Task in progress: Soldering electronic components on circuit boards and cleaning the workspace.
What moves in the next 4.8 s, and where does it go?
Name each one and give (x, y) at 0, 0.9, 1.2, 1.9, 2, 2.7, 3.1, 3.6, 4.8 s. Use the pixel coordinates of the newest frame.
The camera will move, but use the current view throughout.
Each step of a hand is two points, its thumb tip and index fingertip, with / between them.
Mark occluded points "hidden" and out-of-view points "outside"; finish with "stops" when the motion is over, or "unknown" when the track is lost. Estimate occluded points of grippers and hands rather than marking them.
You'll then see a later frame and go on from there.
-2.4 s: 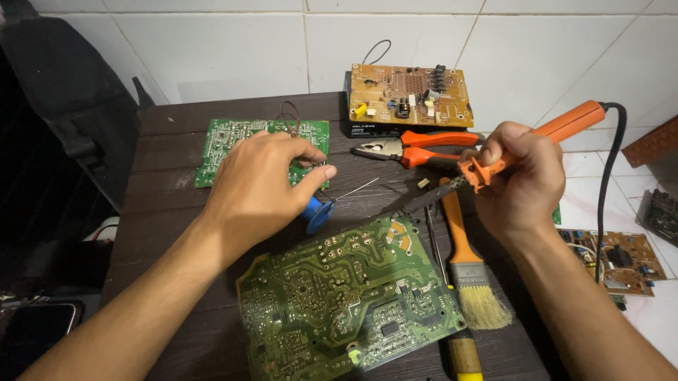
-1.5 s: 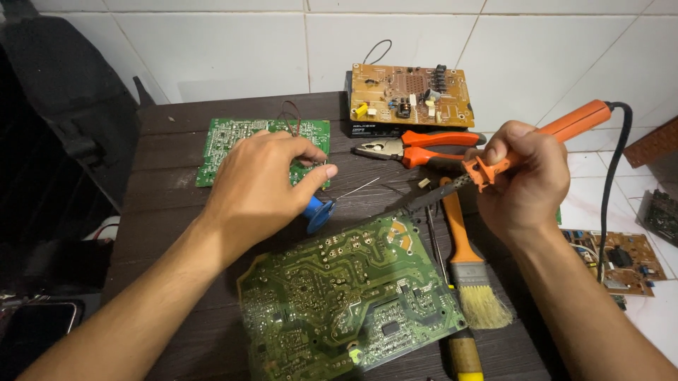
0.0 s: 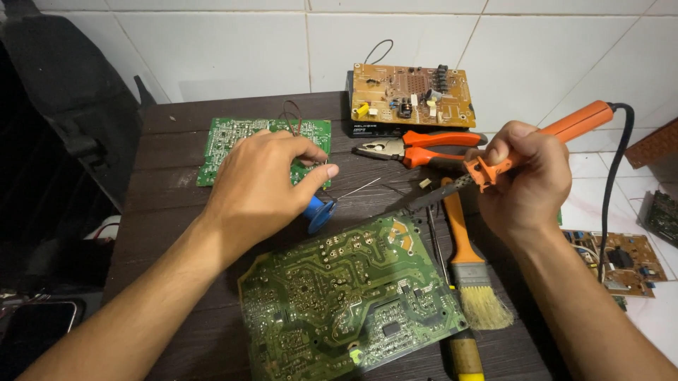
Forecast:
right hand: (512, 143)/(497, 162) (513, 141)/(497, 164) (512, 140)/(496, 163) (513, 142)/(495, 161) (512, 142)/(495, 163) (513, 142)/(499, 163) (511, 142)/(496, 162) (512, 143)/(498, 164) (525, 133)/(505, 153)

